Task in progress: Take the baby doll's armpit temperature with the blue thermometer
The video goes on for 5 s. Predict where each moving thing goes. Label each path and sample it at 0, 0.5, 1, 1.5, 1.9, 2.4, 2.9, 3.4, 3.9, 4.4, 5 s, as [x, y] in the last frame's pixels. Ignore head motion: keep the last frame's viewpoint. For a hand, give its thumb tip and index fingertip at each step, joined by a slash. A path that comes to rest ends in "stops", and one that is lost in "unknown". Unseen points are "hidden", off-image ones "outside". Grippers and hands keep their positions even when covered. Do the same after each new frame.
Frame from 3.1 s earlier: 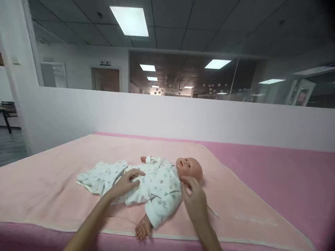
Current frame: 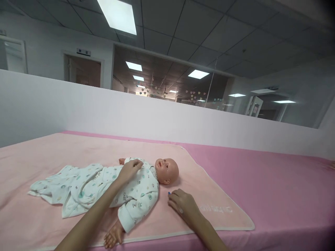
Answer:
blue-capped thermometer: [171, 195] [172, 191] [176, 202] stops
left hand: [143, 164]/[143, 167] [147, 172]/[147, 172] [145, 171]/[146, 170] [146, 169]/[148, 170] [144, 168]/[147, 169] [137, 160]/[139, 163] [134, 175]/[138, 171] [134, 175]/[137, 169] [134, 176]/[138, 171] [134, 174]/[136, 174] [133, 175]/[137, 174]
right hand: [171, 199]/[167, 203] [174, 186]/[165, 184] [150, 170]/[144, 166] [149, 173]/[144, 166] [148, 172]/[143, 165] [147, 174]/[141, 166] [147, 173]/[142, 164] [148, 170]/[143, 163] [144, 173]/[139, 168] [142, 172]/[139, 173] [143, 172]/[140, 173]

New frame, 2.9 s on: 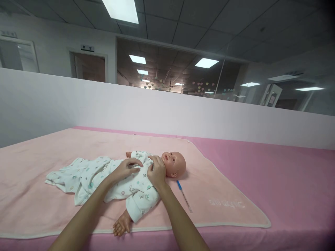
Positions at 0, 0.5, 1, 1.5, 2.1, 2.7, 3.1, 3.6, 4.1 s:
left hand: [141, 168]/[145, 164] [140, 168]/[143, 162] [141, 169]/[145, 164] [140, 167]/[142, 167] [140, 168]/[144, 167] [132, 168]/[134, 168] [124, 172]/[128, 171] [124, 172]/[128, 171] [128, 173]/[130, 170]
right hand: [154, 166]/[148, 158] [154, 163]/[149, 156] [151, 166]/[146, 162] [148, 165]/[145, 166] stops

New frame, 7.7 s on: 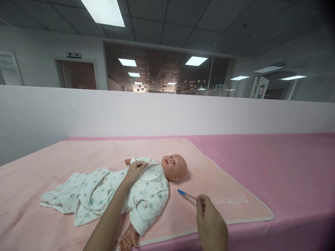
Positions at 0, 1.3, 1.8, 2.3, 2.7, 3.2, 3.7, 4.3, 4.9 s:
left hand: [149, 162]/[148, 168] [141, 163]/[141, 162] [141, 168]/[140, 161] [145, 170]/[142, 160] [146, 170]/[142, 160] [146, 170]/[142, 159] [146, 171]/[142, 159] [147, 170]/[142, 159] [151, 171]/[150, 170]
right hand: [199, 200]/[196, 202] [152, 165]/[149, 165] [165, 152]/[163, 148] [179, 154]/[176, 157] [178, 158]/[174, 159] [178, 157]/[174, 159] [178, 156]/[175, 155] [179, 156]/[176, 153] [174, 161]/[172, 160]

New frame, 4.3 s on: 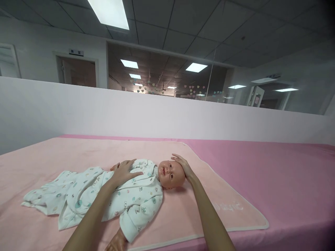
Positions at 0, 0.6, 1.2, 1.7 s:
left hand: [142, 172]/[138, 160] [145, 172]/[144, 172] [140, 160]/[143, 163] [140, 161]/[143, 162]
right hand: [175, 158]/[172, 155] [170, 163]/[168, 162] [145, 169]/[143, 168] [144, 165]/[143, 166]

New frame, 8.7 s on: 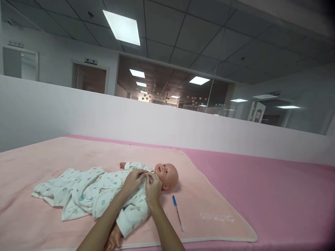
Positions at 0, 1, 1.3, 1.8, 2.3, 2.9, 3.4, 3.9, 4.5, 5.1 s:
left hand: [145, 174]/[149, 171] [145, 172]/[148, 169] [145, 174]/[146, 171] [142, 175]/[146, 171] [130, 173]/[132, 175] [131, 176]/[133, 178] [132, 180]/[133, 179] [131, 179]/[133, 178] stops
right hand: [150, 175]/[145, 175] [150, 176]/[148, 167] [150, 175]/[151, 166] [152, 178]/[147, 176] [139, 181]/[133, 178] [136, 177]/[135, 177] stops

